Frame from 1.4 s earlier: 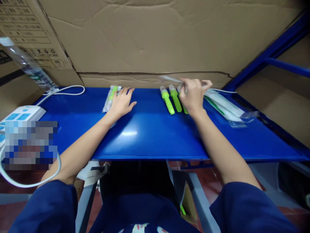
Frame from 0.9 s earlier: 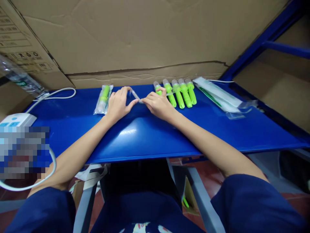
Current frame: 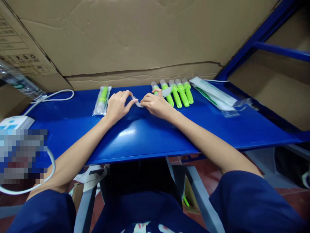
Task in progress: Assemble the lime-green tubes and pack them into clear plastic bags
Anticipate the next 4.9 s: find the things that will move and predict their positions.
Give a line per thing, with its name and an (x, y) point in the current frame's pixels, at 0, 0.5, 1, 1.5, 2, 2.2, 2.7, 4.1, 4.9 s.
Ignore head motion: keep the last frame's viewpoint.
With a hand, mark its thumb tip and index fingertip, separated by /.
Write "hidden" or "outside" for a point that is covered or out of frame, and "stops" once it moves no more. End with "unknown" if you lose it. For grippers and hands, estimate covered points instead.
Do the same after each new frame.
clear plastic bag with green stripe: (149, 98) (150, 95) (155, 86) (148, 65) (145, 78) (149, 81) (137, 86) (127, 94) (124, 95)
left hand: (135, 99)/(132, 97) (131, 98)/(131, 97) (131, 96)/(128, 99) (131, 96)/(132, 101) (133, 99)/(134, 102) (140, 101)/(138, 105) (147, 110)/(145, 108) (138, 113)/(142, 100) (141, 108)/(141, 93)
right hand: (145, 103)/(139, 107) (148, 98)/(142, 102) (152, 90)/(145, 78) (148, 89)/(151, 79) (142, 97)/(143, 102) (141, 95)/(144, 102) (142, 101)/(144, 102) (143, 108)/(144, 105) (146, 98)/(147, 98)

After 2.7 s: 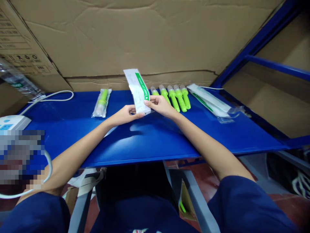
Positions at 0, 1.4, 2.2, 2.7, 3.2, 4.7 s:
clear plastic bag with green stripe: (138, 91) (127, 97) (124, 99) (121, 111) stops
lime-green tube with clear cap: (155, 93) (155, 93) (155, 93) (159, 100) (158, 103) (154, 98)
left hand: (146, 114)/(144, 112) (138, 116)/(141, 103) (140, 112)/(141, 97) (135, 117)/(134, 110) (134, 117)/(133, 110) (131, 111)/(131, 112)
right hand: (142, 105)/(144, 106) (142, 111)/(143, 108) (145, 102)/(146, 102) (156, 98)/(156, 98) (157, 103)/(157, 104) (160, 98)/(151, 90)

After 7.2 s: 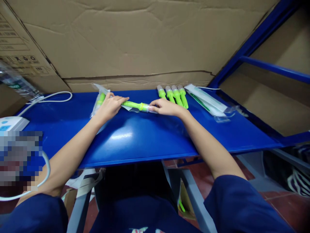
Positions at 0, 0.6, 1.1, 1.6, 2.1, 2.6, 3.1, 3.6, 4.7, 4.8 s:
clear plastic bag with green stripe: (112, 98) (114, 103) (113, 103) (113, 105) (114, 108) (115, 109) (118, 111) (117, 108) (127, 109) (127, 109)
left hand: (122, 103)/(129, 99) (127, 108)/(132, 104) (126, 110)/(129, 105) (131, 110)/(132, 107) (131, 107)/(131, 107) (132, 109)/(131, 107) (119, 116)/(132, 103) (121, 111)/(129, 101) (123, 109)/(134, 103) unknown
right hand: (149, 108)/(149, 111) (146, 110)/(149, 113) (144, 113)/(144, 112) (142, 114)/(143, 112) (148, 116)/(148, 112) (147, 111)/(145, 111) (151, 106)/(151, 112) (151, 103)/(152, 110) (152, 106)/(150, 106) (152, 107)/(150, 106)

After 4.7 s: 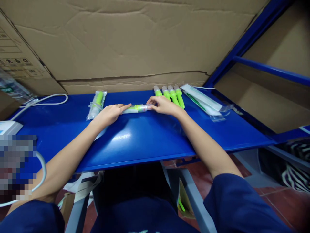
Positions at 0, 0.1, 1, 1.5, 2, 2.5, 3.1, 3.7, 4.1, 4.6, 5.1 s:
clear plastic bag with green stripe: (124, 110) (124, 110) (121, 113) (120, 114) (121, 114) (123, 109) (133, 109) (133, 107) (133, 105) stops
lime-green tube with clear cap: (133, 109) (133, 109) (127, 112) (124, 113) (121, 113) (123, 108) (133, 104) (134, 104) stops
right hand: (149, 107)/(147, 107) (149, 108)/(147, 107) (141, 115)/(140, 107) (140, 115)/(137, 109) (138, 115)/(139, 113) (139, 113)/(142, 114) (134, 121)/(140, 119) (140, 132)/(136, 116) (139, 121)/(140, 121) (139, 112)/(141, 116) (137, 113)/(139, 116)

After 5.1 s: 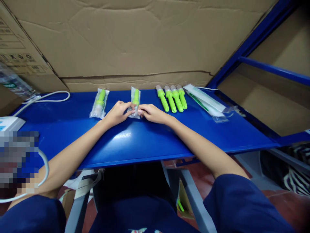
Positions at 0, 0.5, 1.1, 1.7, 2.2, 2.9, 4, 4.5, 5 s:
clear plastic bag with green stripe: (136, 103) (134, 103) (133, 102) (138, 103) (139, 96) (136, 100) (136, 96) (132, 105) (135, 110)
lime-green tube with clear cap: (136, 101) (134, 101) (134, 100) (139, 101) (140, 95) (137, 97) (137, 94) (131, 103) (133, 108)
left hand: (134, 111)/(134, 110) (135, 109)/(132, 111) (135, 111)/(132, 109) (133, 110)/(128, 101) (134, 108)/(131, 100) (137, 105)/(131, 113) (138, 102)/(130, 113) (139, 108)/(135, 120) (124, 98)/(126, 98)
right hand: (139, 112)/(141, 115) (138, 111)/(139, 116) (137, 111)/(139, 114) (136, 110)/(141, 115) (133, 106)/(141, 115) (135, 108)/(143, 113) (135, 104)/(143, 112) (134, 105)/(135, 116) (144, 117)/(146, 111)

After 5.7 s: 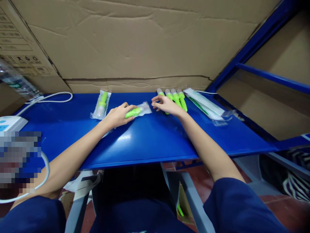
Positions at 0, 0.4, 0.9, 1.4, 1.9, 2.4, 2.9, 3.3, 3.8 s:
clear plastic bag with green stripe: (133, 113) (126, 108) (138, 112) (132, 107) (119, 103) (114, 100) stops
lime-green tube with clear cap: (133, 113) (127, 108) (137, 110) (132, 104) (118, 99) (115, 97) stops
clear plastic bag with green stripe: hidden hidden hidden hidden (204, 103) (204, 103) (201, 100) (145, 97) (135, 106)
left hand: (133, 117)/(136, 107) (130, 114)/(127, 105) (126, 108)/(130, 103) (140, 120)/(142, 112) (131, 115)/(130, 112) (129, 112)/(128, 111) (130, 112)/(130, 112) (135, 106)/(131, 91) (126, 103)/(128, 92)
right hand: (151, 105)/(151, 102) (151, 105)/(149, 102) (144, 117)/(144, 111) (144, 111)/(141, 114) (172, 96)/(173, 93) (194, 104)/(196, 98) (195, 99)/(194, 96) (148, 103)/(142, 93) (139, 114)/(136, 102)

